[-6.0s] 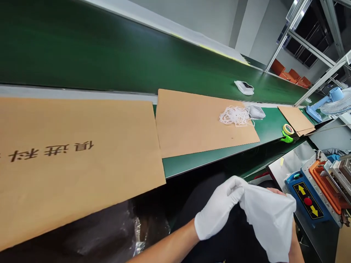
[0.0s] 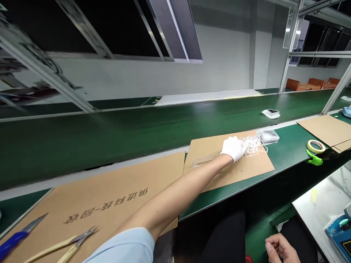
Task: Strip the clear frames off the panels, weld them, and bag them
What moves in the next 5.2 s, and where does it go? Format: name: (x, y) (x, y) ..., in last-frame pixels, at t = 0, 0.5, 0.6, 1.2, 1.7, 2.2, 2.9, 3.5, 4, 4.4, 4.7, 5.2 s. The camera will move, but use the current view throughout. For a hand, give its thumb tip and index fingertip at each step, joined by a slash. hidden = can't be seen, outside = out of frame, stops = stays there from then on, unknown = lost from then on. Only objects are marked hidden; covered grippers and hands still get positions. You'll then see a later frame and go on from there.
thin white gasket frame: (245, 145) (235, 136) (234, 133) (227, 142) (224, 143) (209, 161) (187, 194) (196, 172) (194, 174) (187, 166) (196, 166) (197, 170)
thin white gasket frame: hidden hidden hidden hidden (229, 157) (217, 158) hidden hidden hidden hidden hidden hidden
left hand: (247, 146)/(242, 150) (233, 131)/(232, 136) (229, 126)/(229, 132) (226, 130)/(227, 136) (218, 132)/(221, 137) (209, 164)/(209, 161) (188, 172)/(214, 170) (189, 170)/(195, 174) (188, 178)/(191, 183) (189, 171)/(199, 160) (199, 168)/(202, 168) (187, 169)/(190, 173)

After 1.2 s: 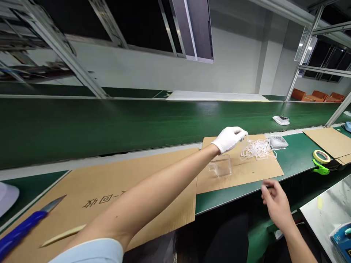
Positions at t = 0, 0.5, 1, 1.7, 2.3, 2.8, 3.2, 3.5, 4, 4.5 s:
thin white gasket frame: (245, 144) (241, 145) (226, 160) (222, 188) (221, 169) (215, 171) (215, 163) (223, 164) (218, 168) (215, 166)
left hand: (246, 133)/(245, 139) (239, 134)/(239, 139) (227, 163)/(225, 160) (225, 168)/(240, 169) (219, 166)/(221, 171) (210, 174)/(211, 179) (217, 167)/(223, 159) (226, 165)/(227, 166) (210, 166)/(211, 170) (209, 167)/(209, 166)
right hand: (262, 186)/(263, 182) (242, 148)/(248, 140) (239, 150)/(242, 155) (237, 182)/(223, 190) (233, 174)/(236, 175) (225, 156)/(227, 154) (219, 160)/(210, 148) (223, 165)/(229, 147) (226, 163)/(232, 160) (220, 156)/(227, 152)

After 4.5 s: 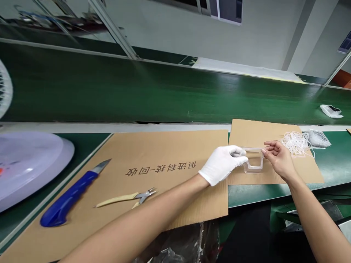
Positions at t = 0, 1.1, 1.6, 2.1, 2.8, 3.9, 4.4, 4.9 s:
left hand: (247, 159)/(246, 157) (245, 157)/(243, 153) (242, 150)/(240, 152) (244, 147)/(243, 150) (247, 152)/(243, 153) (249, 158)/(247, 152) (249, 150)/(247, 153) (255, 164)/(251, 150)
right hand: (261, 149)/(264, 144) (260, 150)/(263, 146) (259, 155)/(260, 147) (256, 147)/(256, 149) (249, 150)/(252, 153) (253, 163)/(255, 148) (264, 155)/(266, 150) (263, 166)/(266, 156)

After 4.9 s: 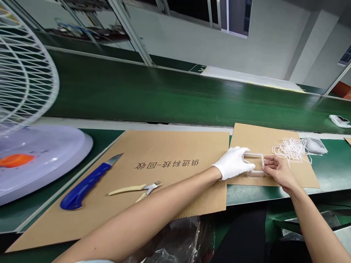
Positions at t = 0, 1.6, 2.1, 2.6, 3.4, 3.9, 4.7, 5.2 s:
bubble wrap sleeve: (316, 145) (313, 147) (311, 147) (331, 158) outside outside outside outside
left hand: (253, 166)/(250, 153) (317, 153)/(309, 150) (314, 146)/(310, 145) (338, 160)/(333, 162) outside outside/(297, 262) outside outside

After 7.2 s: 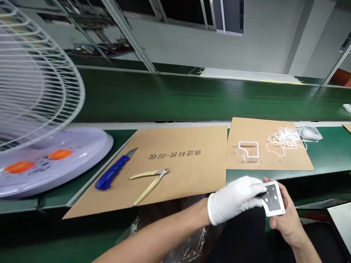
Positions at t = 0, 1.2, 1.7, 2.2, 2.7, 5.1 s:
black panel with white border: (272, 199) (251, 150) (251, 150) (252, 150) (252, 151) hidden
left hand: (265, 203)/(270, 196) (245, 151)/(244, 149) (245, 149)/(244, 150) (244, 150)/(244, 151) (244, 151)/(248, 146) outside
right hand: (274, 225)/(270, 180) (247, 162)/(255, 142) (247, 162)/(255, 142) (247, 162)/(256, 142) (249, 162)/(256, 142) outside

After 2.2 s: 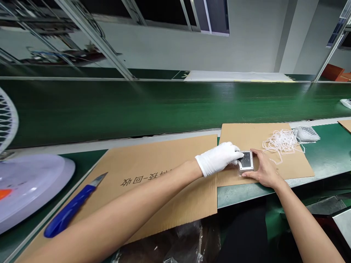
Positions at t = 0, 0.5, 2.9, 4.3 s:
left hand: (237, 160)/(238, 161) (238, 163)/(241, 156) outside outside
right hand: (243, 175)/(250, 150) (244, 174)/(251, 150) outside outside

